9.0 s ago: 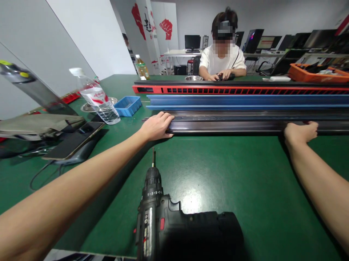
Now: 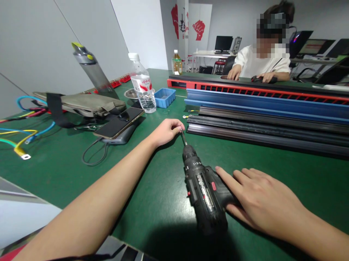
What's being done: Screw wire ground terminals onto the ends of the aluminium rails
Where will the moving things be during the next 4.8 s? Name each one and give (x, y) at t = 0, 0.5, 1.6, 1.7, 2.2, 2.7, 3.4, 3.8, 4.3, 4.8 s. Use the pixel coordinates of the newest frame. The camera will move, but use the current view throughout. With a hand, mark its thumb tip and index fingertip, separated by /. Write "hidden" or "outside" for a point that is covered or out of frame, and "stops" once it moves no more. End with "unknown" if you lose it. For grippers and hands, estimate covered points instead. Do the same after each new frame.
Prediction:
right hand: (226, 197)/(217, 170) (227, 196)/(217, 171) (247, 168)/(238, 152) (261, 142)/(259, 127) (261, 137)/(263, 127) (255, 141)/(255, 132) (226, 204)/(217, 174) stops

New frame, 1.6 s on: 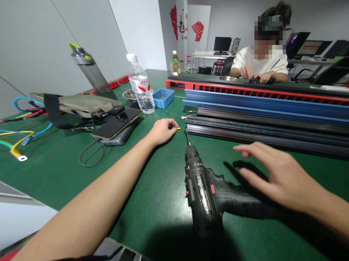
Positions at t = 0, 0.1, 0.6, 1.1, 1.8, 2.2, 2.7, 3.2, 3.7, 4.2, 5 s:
black cordless drill: (212, 193) (212, 193) (212, 193) (212, 193) (209, 194) (210, 194) (210, 193) (208, 192) (207, 192) (202, 200) (193, 205)
dark grey aluminium rail: (265, 135) (265, 135) (265, 138) (263, 139) (261, 139) (261, 139) (261, 139) (261, 139) (263, 139) (261, 141) (285, 156)
yellow-green ground wire with ring terminal: (179, 128) (179, 129) (180, 127) (181, 128) (183, 129) (184, 130) (185, 129) (185, 129) (185, 129) (185, 131) (184, 134)
left hand: (176, 130)/(177, 131) (177, 130)/(178, 131) (178, 128)/(179, 129) (180, 129)/(181, 130) (182, 130)/(181, 130) (183, 130)/(182, 130) (183, 130)/(182, 131) (184, 130)/(182, 130) (185, 129)/(185, 131) (187, 126)/(184, 134) (185, 131)/(185, 137)
right hand: (244, 168)/(235, 152) (259, 142)/(257, 128) (259, 137)/(261, 128) (253, 141)/(253, 132) (224, 205)/(215, 174) (224, 204)/(215, 175) (225, 202)/(215, 174) (225, 203)/(214, 174) (222, 203)/(216, 173) (222, 221)/(213, 198) (211, 235)/(216, 219)

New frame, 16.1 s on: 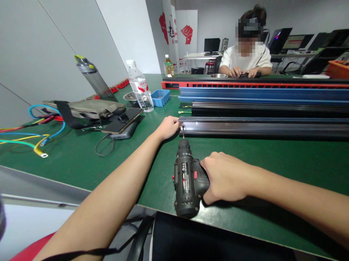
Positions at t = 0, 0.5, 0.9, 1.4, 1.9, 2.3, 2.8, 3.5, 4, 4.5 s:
right hand: (205, 203)/(209, 186) (207, 196)/(189, 158) (176, 239)/(175, 167) (176, 231)/(176, 169) stops

